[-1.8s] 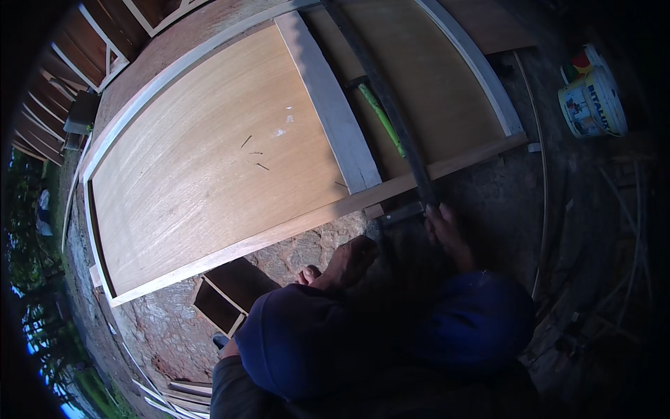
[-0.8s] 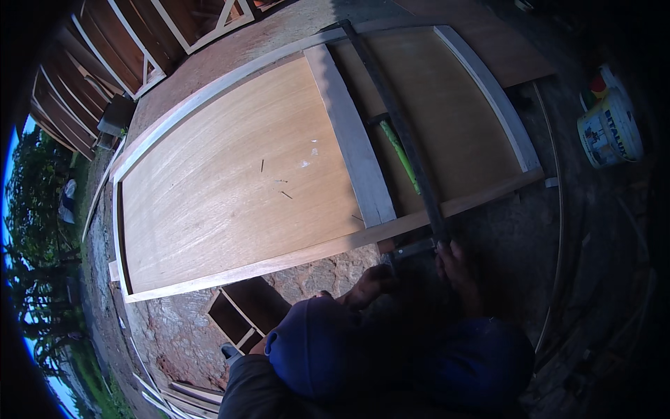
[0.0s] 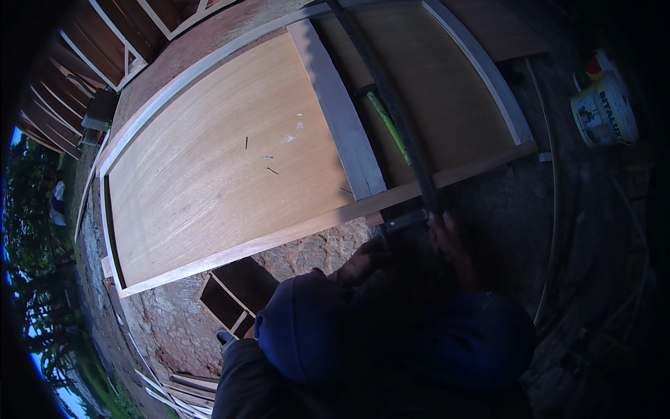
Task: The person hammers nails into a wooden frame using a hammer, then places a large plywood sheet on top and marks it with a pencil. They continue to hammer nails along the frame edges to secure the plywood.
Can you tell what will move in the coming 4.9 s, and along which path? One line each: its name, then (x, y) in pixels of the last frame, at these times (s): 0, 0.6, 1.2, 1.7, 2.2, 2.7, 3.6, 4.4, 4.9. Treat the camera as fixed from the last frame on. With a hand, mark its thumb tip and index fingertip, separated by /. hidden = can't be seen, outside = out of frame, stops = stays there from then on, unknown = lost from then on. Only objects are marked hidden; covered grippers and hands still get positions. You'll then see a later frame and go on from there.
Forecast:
long metal bar clamp: (392, 102) (394, 102) (394, 114) (389, 101) (393, 109) (394, 114) stops
left hand: (391, 256)/(401, 242) (374, 212)/(383, 210) (370, 210)/(376, 215) (372, 212)/(377, 214) (392, 262)/(399, 254) (396, 270)/(400, 263) (371, 212)/(378, 214) stops
right hand: (429, 217)/(432, 222) (430, 214)/(434, 225) (429, 215)/(429, 224) (429, 216)/(430, 226) (429, 215)/(430, 225) (427, 214)/(429, 224) (381, 262)/(390, 243) (373, 263)/(385, 232) (374, 269)/(385, 240)

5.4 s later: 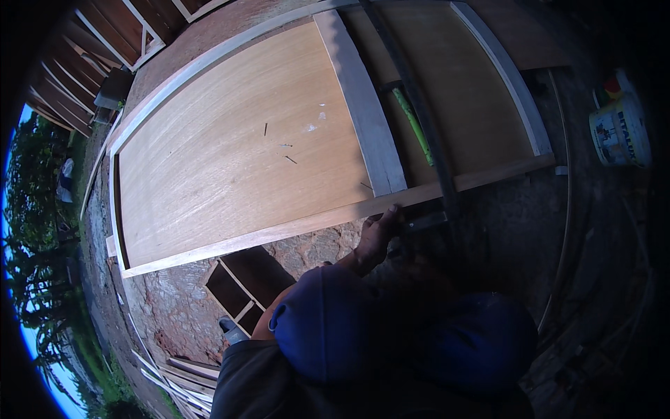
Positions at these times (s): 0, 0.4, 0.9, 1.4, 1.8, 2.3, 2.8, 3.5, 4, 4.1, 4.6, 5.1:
hammer with green handle: (412, 120) (412, 120) (412, 120) (412, 120) (423, 126) (442, 112) (459, 99) (348, 180) (333, 149) (346, 156) (318, 127) (356, 163)
long metal bar clamp: (419, 105) (418, 101) (404, 90) stops
left hand: (392, 208)/(399, 213) (392, 207)/(401, 214) (377, 218)/(372, 188) (379, 217)/(370, 189) (379, 221)/(373, 190) (377, 220)/(374, 191) (377, 223)/(371, 192) (364, 226)/(346, 212) stops
right hand: (390, 262)/(404, 234) (393, 262)/(400, 234) (495, 242)/(497, 235) (423, 140)/(417, 125) (407, 108)/(406, 101) (412, 87)/(414, 54) (451, 96)/(455, 95) (379, 168)/(353, 172) (358, 149)/(342, 146) (363, 148)/(353, 149) (342, 128)/(328, 123) (373, 152)/(360, 149)

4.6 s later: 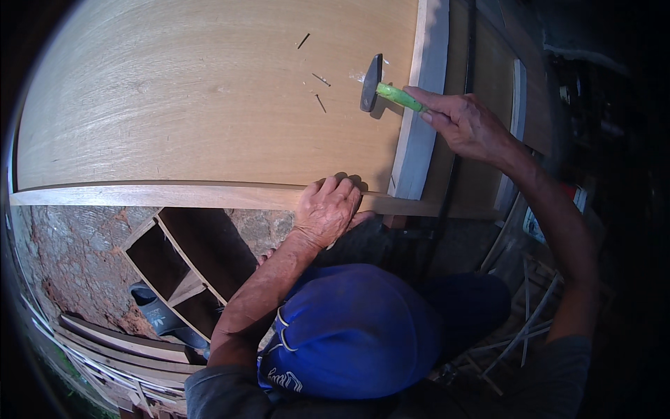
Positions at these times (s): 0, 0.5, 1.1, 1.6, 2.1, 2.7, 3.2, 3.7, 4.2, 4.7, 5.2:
hammer with green handle: (400, 97) (412, 164) (409, 170) (440, 80) (412, 141) (418, 133) (411, 184) (412, 184) (426, 150) (526, 226) (534, 238)
left hand: (369, 218)/(353, 195) (369, 215)/(354, 194) (368, 220)/(354, 197) (367, 217)/(352, 194) (368, 215)/(355, 190) (369, 218)/(354, 194) (371, 213)/(357, 189) (372, 216)/(355, 196) (371, 219)/(356, 194) (312, 120)/(325, 100) (314, 88)/(316, 80)
right hand: (425, 119)/(405, 97) (434, 163)/(415, 145) (434, 169)/(415, 147) (445, 140)/(437, 101) (441, 161)/(421, 132) (441, 171)/(424, 142) (438, 191)/(420, 165) (436, 190)/(423, 160) (447, 184)/(441, 146) (521, 261)/(533, 223) (530, 265)/(549, 229)

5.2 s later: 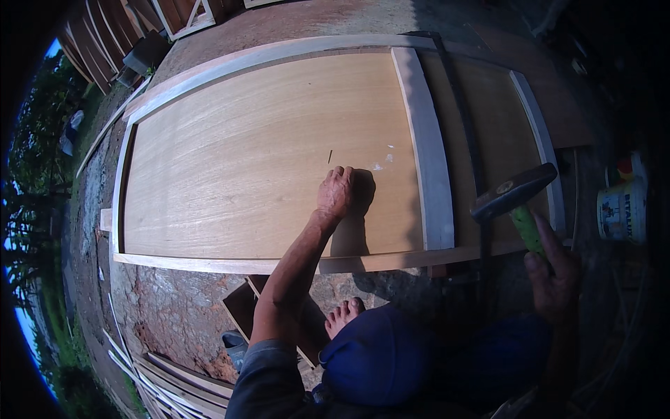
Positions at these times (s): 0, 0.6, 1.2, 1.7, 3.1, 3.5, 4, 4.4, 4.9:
hammer with green handle: (527, 228) (518, 216) (456, 234) (446, 241) (525, 183) (506, 24) outside outside (371, 35)
left hand: (349, 183)/(349, 177) (325, 155)/(319, 159) (332, 157)/(325, 157) (358, 157)/(357, 152) (99, 8)/(101, 10) unknown
right hand: (531, 256)/(534, 211) (526, 248)/(531, 202) (485, 269)/(481, 222) (456, 271)/(455, 236) (526, 190)/(527, 195) (490, 7)/(497, 28) outside outside (354, 20)/(365, 36)

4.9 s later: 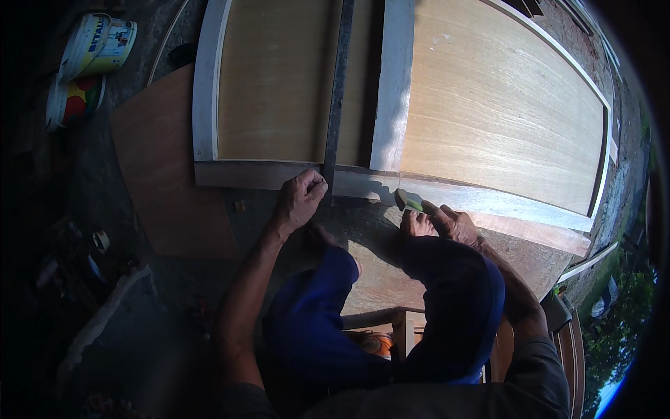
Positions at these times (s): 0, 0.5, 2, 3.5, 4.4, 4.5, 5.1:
hammer with green handle: (417, 206) (398, 199) (391, 168) (421, 168) (412, 173) (420, 177) (388, 170)
left hand: (324, 185)/(320, 187) (359, 157)/(353, 159) (365, 148)/(359, 151) (362, 147)/(358, 147) (375, 158)/(360, 156) (374, 159)/(361, 158) (378, 148)/(361, 153)
right hand: (433, 231)/(426, 202) (426, 220)/(405, 198) (419, 197)/(404, 176) (436, 190)/(429, 168) (430, 196)/(416, 175) (430, 195)/(419, 178) (416, 190)/(396, 172)

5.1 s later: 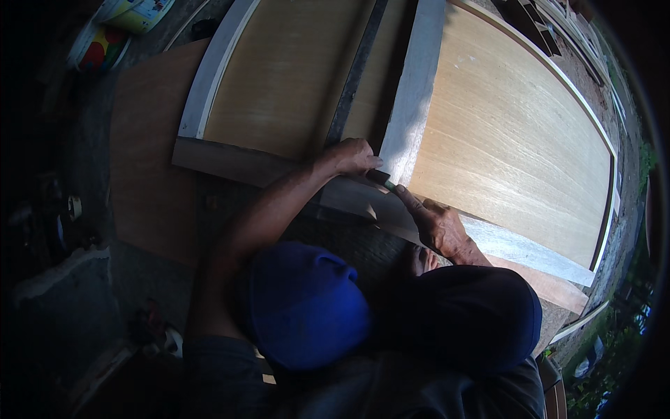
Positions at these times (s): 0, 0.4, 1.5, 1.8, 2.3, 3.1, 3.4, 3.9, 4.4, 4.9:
hammer with green handle: (392, 186) (404, 182) (462, 204) (442, 200) (453, 188) (438, 187) (442, 191) (473, 157) (453, 175) (499, 162)
left hand: (382, 164)/(362, 168) (369, 159)/(361, 160) (406, 175)/(396, 175) (406, 184)/(399, 179) (404, 178)/(395, 176) (405, 177)/(394, 176) (402, 178)/(395, 169) (400, 176)/(391, 167) (398, 176)/(386, 163) (382, 183)/(357, 145)
right hand: (421, 216)/(402, 187) (427, 216)/(413, 185) (459, 224)/(455, 208) (440, 226)/(445, 204) (447, 219)/(452, 197) (449, 214)/(452, 188) (449, 218)/(446, 195) (473, 189)/(471, 172) (465, 200)/(464, 175) (473, 193)/(479, 168)

